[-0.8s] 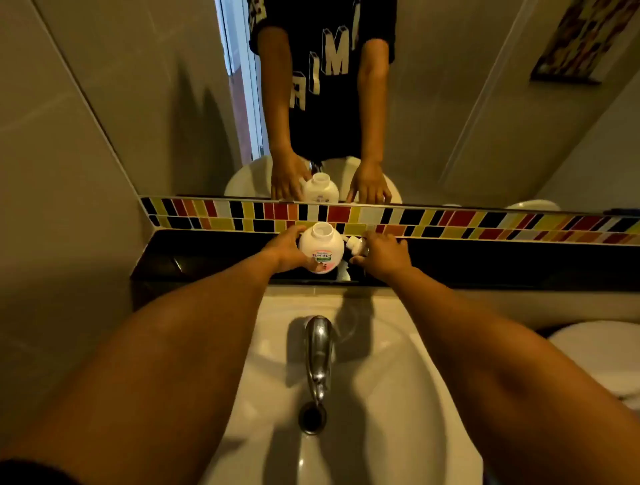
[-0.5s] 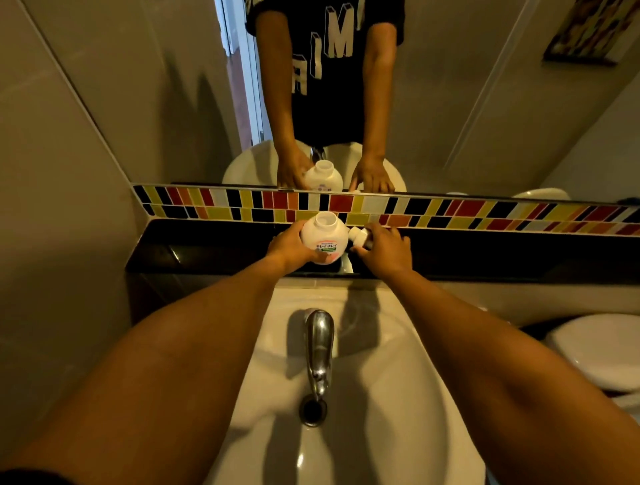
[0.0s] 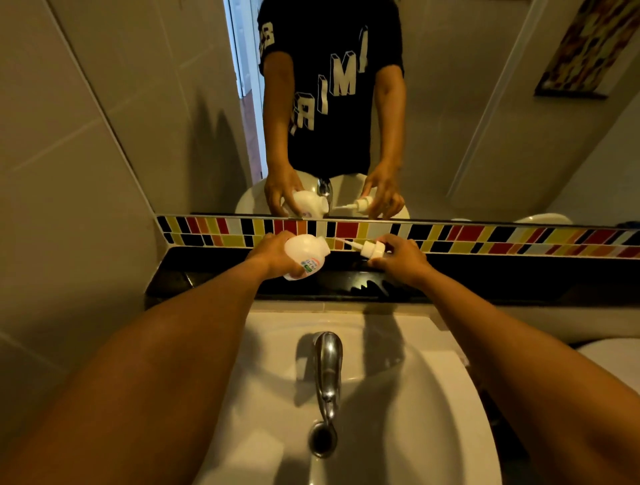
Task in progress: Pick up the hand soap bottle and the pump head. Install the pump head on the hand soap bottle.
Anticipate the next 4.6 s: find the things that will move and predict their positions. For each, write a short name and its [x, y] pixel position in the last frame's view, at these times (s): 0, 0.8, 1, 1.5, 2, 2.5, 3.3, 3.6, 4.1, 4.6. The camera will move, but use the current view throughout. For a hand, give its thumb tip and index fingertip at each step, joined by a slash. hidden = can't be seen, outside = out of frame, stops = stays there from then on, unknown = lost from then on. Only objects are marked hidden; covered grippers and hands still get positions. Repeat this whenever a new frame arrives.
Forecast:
white hand soap bottle: [305, 256] [324, 265] [321, 266] [333, 263] [335, 259] [330, 258] [328, 257] stops
white pump head: [372, 250] [353, 258] [353, 253] [369, 232] [370, 225] [364, 224] [363, 222] [359, 219] [365, 219] [364, 216]
left hand: [305, 274]/[295, 241] [318, 285]/[314, 245] [320, 286]/[316, 249] [336, 281]/[330, 255] [336, 274]/[332, 252] [333, 272]/[328, 249] [331, 271]/[325, 248] [326, 267]/[322, 243] [330, 268]/[327, 245] [332, 267]/[328, 244]
right hand: [365, 266]/[372, 246] [348, 271]/[343, 245] [345, 262]/[351, 216] [348, 230]/[357, 238] [351, 233]/[351, 241] [343, 227]/[345, 238] [345, 229]/[346, 239] [347, 238]/[345, 234] [346, 228]/[345, 236] [342, 231]/[346, 231]

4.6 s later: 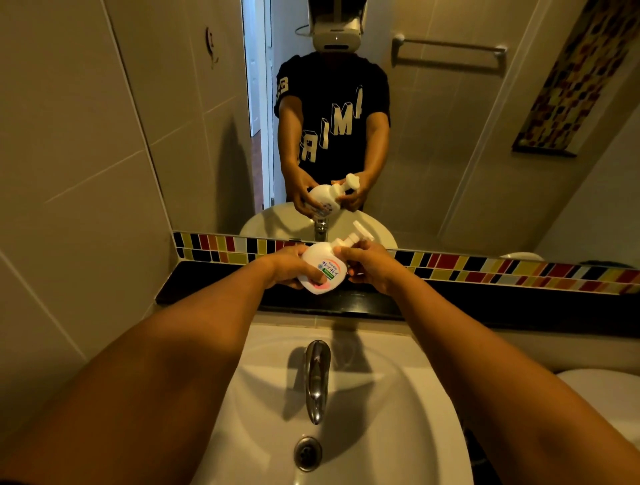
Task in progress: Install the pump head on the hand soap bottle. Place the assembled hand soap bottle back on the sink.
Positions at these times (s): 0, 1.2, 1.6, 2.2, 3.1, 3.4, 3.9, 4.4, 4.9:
white hand soap bottle: [322, 268] [341, 276] [340, 278] [328, 280] stops
white pump head: [353, 238] [367, 240] [365, 245] [334, 246] [333, 248] stops
left hand: [324, 280]/[322, 261] [345, 286]/[333, 266] [345, 289]/[331, 268] [330, 292]/[319, 267] stops
right hand: [334, 249]/[338, 250] [342, 243]/[352, 245] [341, 246]/[350, 252] [335, 288]/[337, 266] [339, 262]/[345, 236] [332, 251]/[331, 233] [334, 251]/[331, 238] [336, 264]/[343, 233] [336, 290]/[341, 267]

